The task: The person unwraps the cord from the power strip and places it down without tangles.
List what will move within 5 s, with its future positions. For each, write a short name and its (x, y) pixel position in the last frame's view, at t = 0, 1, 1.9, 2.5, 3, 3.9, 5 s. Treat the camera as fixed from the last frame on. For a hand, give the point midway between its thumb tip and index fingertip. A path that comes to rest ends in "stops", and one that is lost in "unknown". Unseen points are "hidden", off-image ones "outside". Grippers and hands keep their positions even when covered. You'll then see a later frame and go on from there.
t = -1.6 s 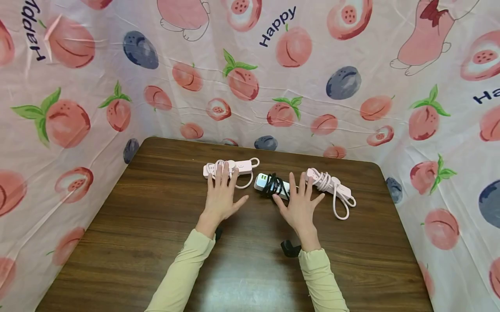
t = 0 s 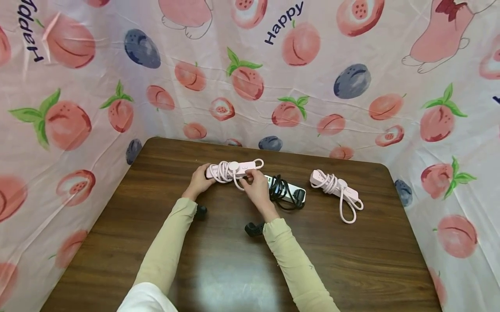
pink power strip with cord: (230, 171) (230, 171) (229, 188) (261, 193) (272, 195) (274, 199) (265, 186)
left hand: (204, 171) (207, 176) (203, 193) (233, 196) (244, 196) (246, 200) (235, 190)
right hand: (235, 176) (242, 173) (241, 182) (263, 188) (272, 191) (273, 196) (279, 198)

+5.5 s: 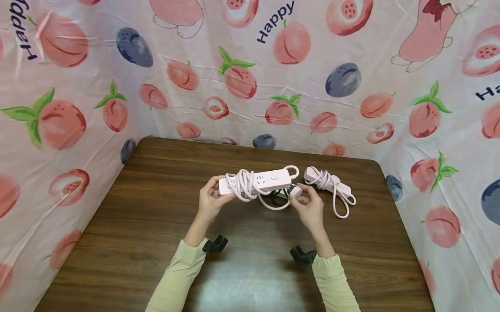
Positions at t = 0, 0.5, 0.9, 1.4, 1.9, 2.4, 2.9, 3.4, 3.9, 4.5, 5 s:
pink power strip with cord: (255, 183) (258, 191) (255, 189) (243, 178) (233, 173) (231, 174) (230, 173) (231, 174) (233, 175) (235, 176) (237, 177)
left hand: (224, 186) (226, 193) (225, 192) (214, 184) (205, 180) (202, 180) (202, 179) (203, 180) (204, 180) stops
right hand: (285, 191) (314, 168) (330, 171) (328, 193) (328, 203) (338, 214) (336, 229) (332, 234) (329, 236) (318, 226) (253, 203)

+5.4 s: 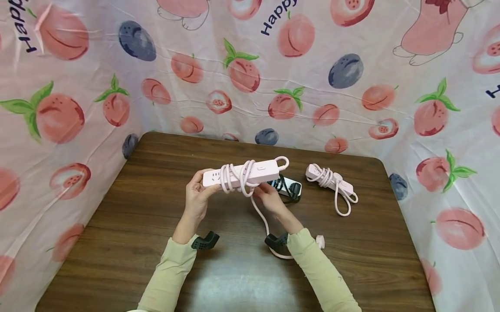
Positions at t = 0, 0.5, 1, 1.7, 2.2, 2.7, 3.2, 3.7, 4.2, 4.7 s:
pink power strip with cord: (241, 175) (238, 179) (235, 175) (229, 177) (231, 183) (233, 189) (235, 192) (234, 185) (240, 186) (226, 171)
left hand: (210, 179) (208, 181) (206, 180) (200, 180) (200, 182) (203, 186) (206, 188) (205, 184) (211, 184) (198, 174)
right hand: (245, 186) (270, 171) (282, 177) (314, 168) (354, 167) (369, 171) (367, 168) (347, 165) (362, 161) (361, 182)

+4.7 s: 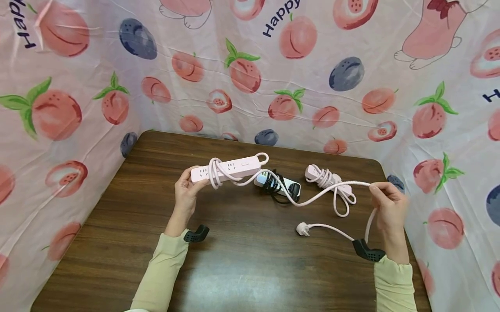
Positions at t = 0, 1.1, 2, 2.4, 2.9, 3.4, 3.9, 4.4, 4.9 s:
pink power strip with cord: (226, 171) (226, 169) (234, 169) (230, 170) (236, 180) (232, 172) (226, 167) (230, 174) (235, 184)
right hand: (360, 185) (336, 217) (252, 180) (243, 177) (262, 161) (264, 180) (261, 201) (276, 170) (292, 155)

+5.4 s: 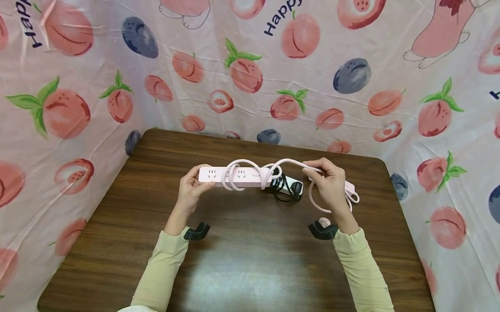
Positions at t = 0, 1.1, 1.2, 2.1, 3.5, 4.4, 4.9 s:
pink power strip with cord: (235, 177) (224, 176) (226, 178) (230, 186) (184, 163) (144, 182) (150, 190)
left hand: (205, 175) (194, 174) (194, 175) (198, 180) (154, 168) (114, 183) (122, 194)
right hand: (294, 166) (308, 162) (312, 160) (307, 165) (377, 176) (398, 202) (374, 209)

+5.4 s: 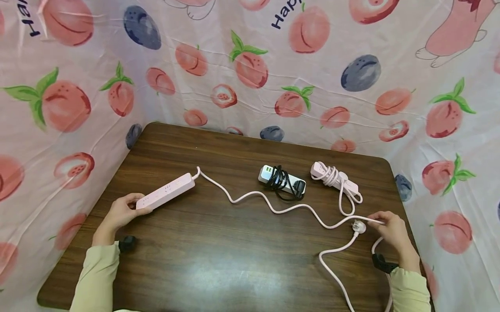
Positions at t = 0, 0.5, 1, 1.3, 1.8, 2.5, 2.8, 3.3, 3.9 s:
pink power strip with cord: (166, 192) (179, 188) (193, 184) (196, 184) stops
left hand: (141, 203) (155, 201) (170, 196) (172, 194) (186, 172) (239, 159) (249, 160) (258, 171) (261, 176)
right hand: (359, 220) (349, 218) (344, 216) (340, 214) (332, 203) (303, 183) (298, 181) (293, 181) (293, 181)

